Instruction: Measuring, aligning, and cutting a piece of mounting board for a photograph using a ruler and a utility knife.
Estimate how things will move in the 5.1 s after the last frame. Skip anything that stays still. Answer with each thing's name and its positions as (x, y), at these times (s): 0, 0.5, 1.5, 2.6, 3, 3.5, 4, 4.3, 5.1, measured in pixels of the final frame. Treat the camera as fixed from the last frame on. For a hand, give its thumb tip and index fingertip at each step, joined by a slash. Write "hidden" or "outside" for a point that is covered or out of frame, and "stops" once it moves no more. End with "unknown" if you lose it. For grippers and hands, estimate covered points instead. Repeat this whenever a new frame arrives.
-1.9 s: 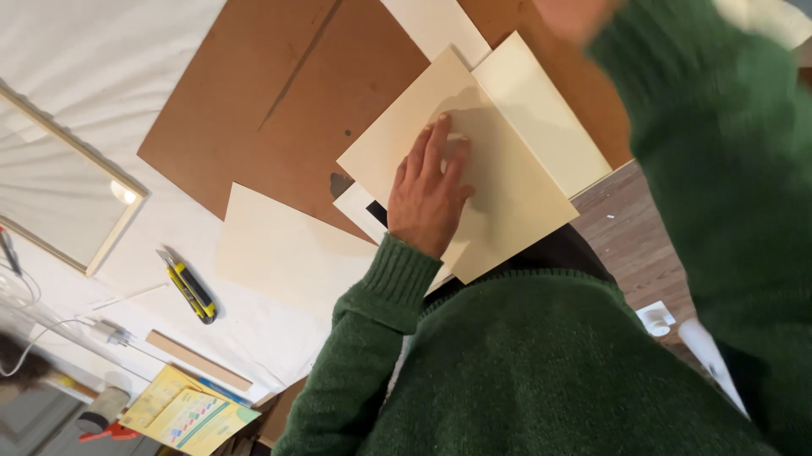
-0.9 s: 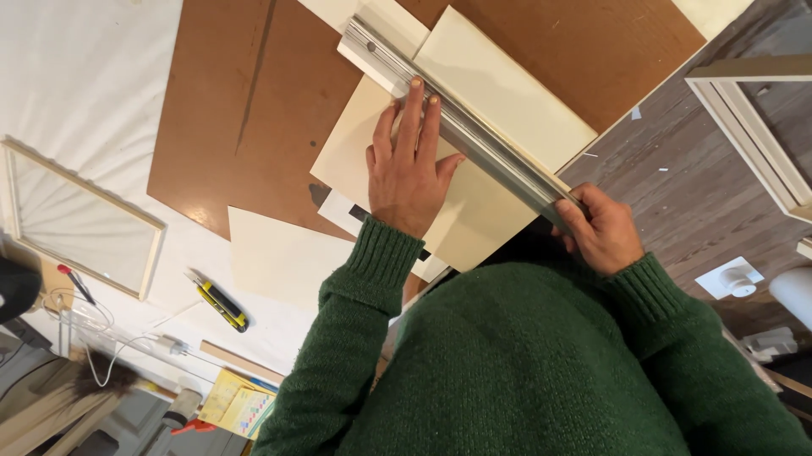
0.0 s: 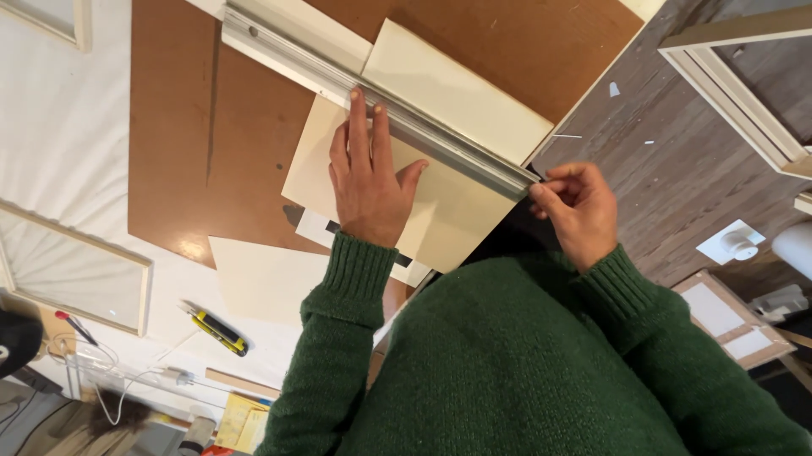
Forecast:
right hand: (538, 190)/(546, 180) (529, 188)/(542, 177) (524, 184)/(529, 177) (523, 180)/(527, 173) (521, 182)/(525, 174) (521, 179)/(523, 169) stops

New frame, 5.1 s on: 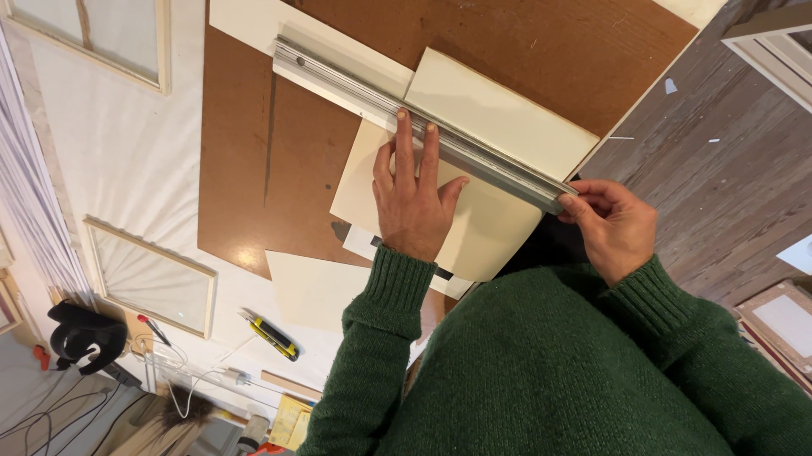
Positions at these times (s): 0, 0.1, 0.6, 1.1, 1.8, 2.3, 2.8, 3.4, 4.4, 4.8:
long aluminium ruler: (421, 128) (422, 128) (422, 127) (425, 128) (381, 77) stops
yellow and black utility knife: (273, 336) (273, 336) (273, 336) (273, 336) (264, 305) (379, 242) (521, 148) (470, 123) (453, 95) (450, 93)
left hand: (465, 179)/(431, 127) (465, 179)/(431, 128) (465, 180)/(433, 127) (467, 181)/(434, 128) (289, 305)/(267, 311) (389, 261)/(388, 238) (470, 176)/(432, 133) (475, 162)/(446, 130) stops
right hand: (567, 198)/(569, 188) (567, 198)/(569, 188) (568, 199)/(570, 189) (568, 202)/(571, 191) (687, 219)/(692, 221) (489, 281)/(488, 232) (547, 184)/(562, 155) (503, 184)/(504, 130) (486, 163)/(485, 109) (484, 162)/(482, 108)

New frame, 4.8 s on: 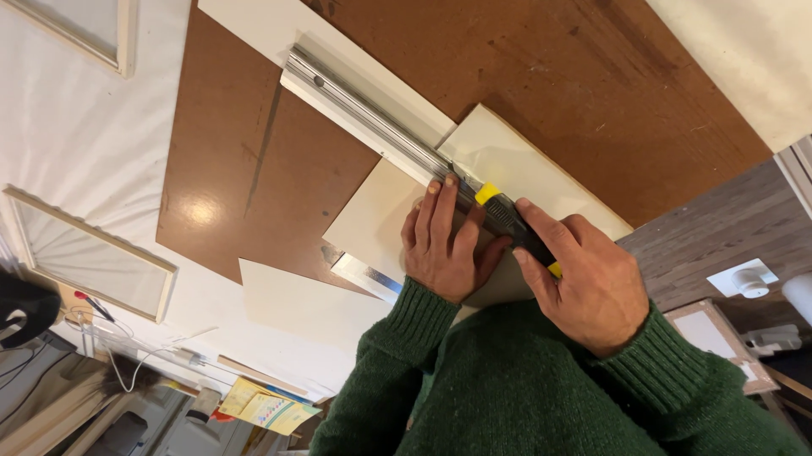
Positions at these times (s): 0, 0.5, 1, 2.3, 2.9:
yellow and black utility knife: (507, 219) (501, 220) (574, 240) (607, 288) (617, 299)
left hand: (503, 230)/(477, 206) (503, 230)/(477, 202) (511, 232)/(479, 200) (533, 235)/(452, 181) (538, 232)/(458, 182)
right hand: (521, 254)/(525, 200) (519, 253)/(520, 200) (578, 266)/(588, 216) (608, 316)/(609, 268) (619, 316)/(619, 268)

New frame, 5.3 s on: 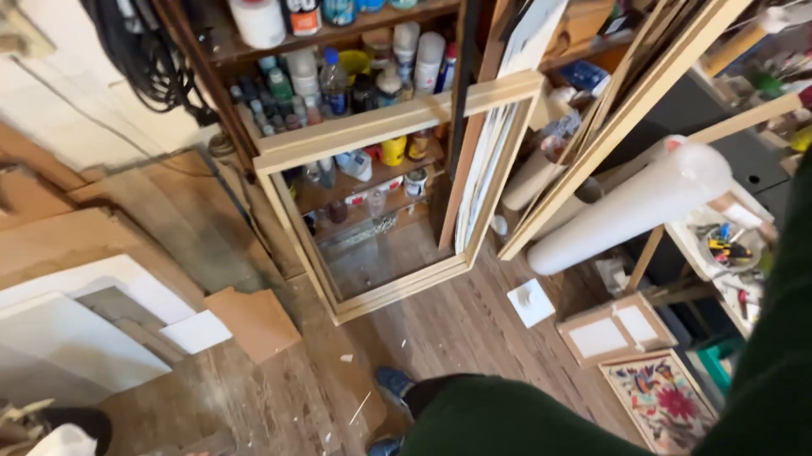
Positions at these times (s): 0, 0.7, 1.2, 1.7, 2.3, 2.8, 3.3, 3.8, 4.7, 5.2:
orange spring clamp: hidden hidden hidden (400, 363) outside (28, 255) (184, 254) (105, 300) (27, 289) (6, 287)

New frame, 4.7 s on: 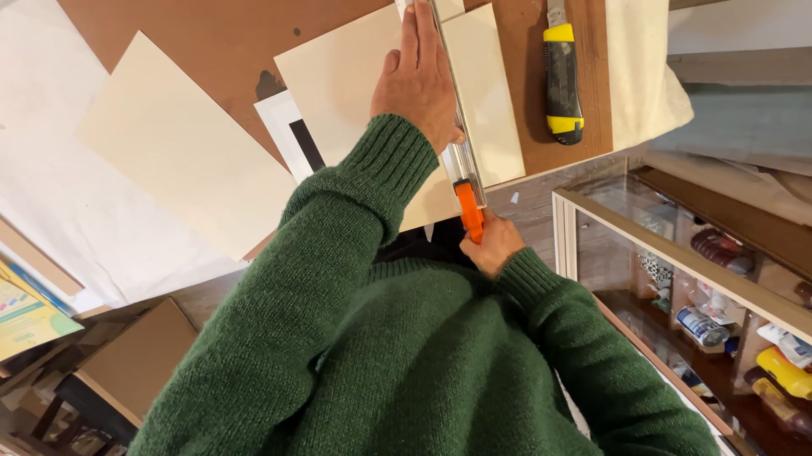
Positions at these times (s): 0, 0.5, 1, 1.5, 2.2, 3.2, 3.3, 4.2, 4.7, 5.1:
yellow and black utility knife: (562, 76) (562, 76) (562, 76) (562, 76) (562, 76) (562, 76) (562, 76) (552, 78) (651, 107) (474, 90)
left hand: (457, 137)/(420, 28) (455, 136)/(421, 31) (457, 144)/(415, 24) (456, 141)/(407, 17) (458, 143)/(405, 15) (452, 138)/(405, 10) (451, 138)/(402, 9) (448, 138)/(402, 4) (451, 143)/(410, 16) (448, 137)/(407, 12)
right hand: (467, 238)/(476, 226) (459, 237)/(469, 219) (558, 131)/(594, 113) (528, 86)/(570, 36) (540, 95)/(581, 39) (548, 99)/(590, 38) (548, 99)/(591, 38) (538, 104)/(571, 61) (644, 91)/(651, 67) (469, 120)/(480, 62)

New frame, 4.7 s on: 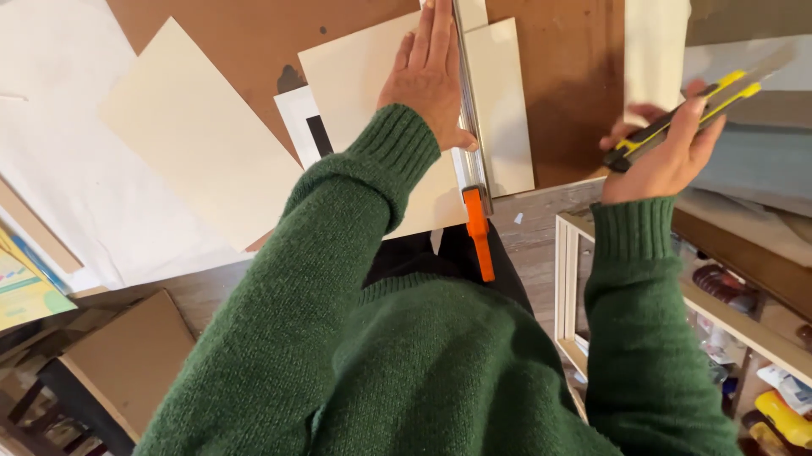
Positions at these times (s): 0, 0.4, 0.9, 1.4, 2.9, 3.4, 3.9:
yellow and black utility knife: (685, 118) (504, 90) (473, 88) (472, 84) (509, 222) (512, 226) (539, 293)
left hand: (475, 145)/(442, 14) (471, 139)/(440, 10) (463, 123)/(440, 12) (461, 117)/(439, 13) (471, 131)/(439, 15) (474, 132)/(440, 20) (477, 124)/(440, 65)
right hand: (679, 101)/(687, 77) (497, 121)/(513, 62) (470, 118)/(479, 66) (472, 114)/(476, 65) (508, 244)/(508, 209) (513, 248)/(514, 213) (539, 308)/(542, 279)

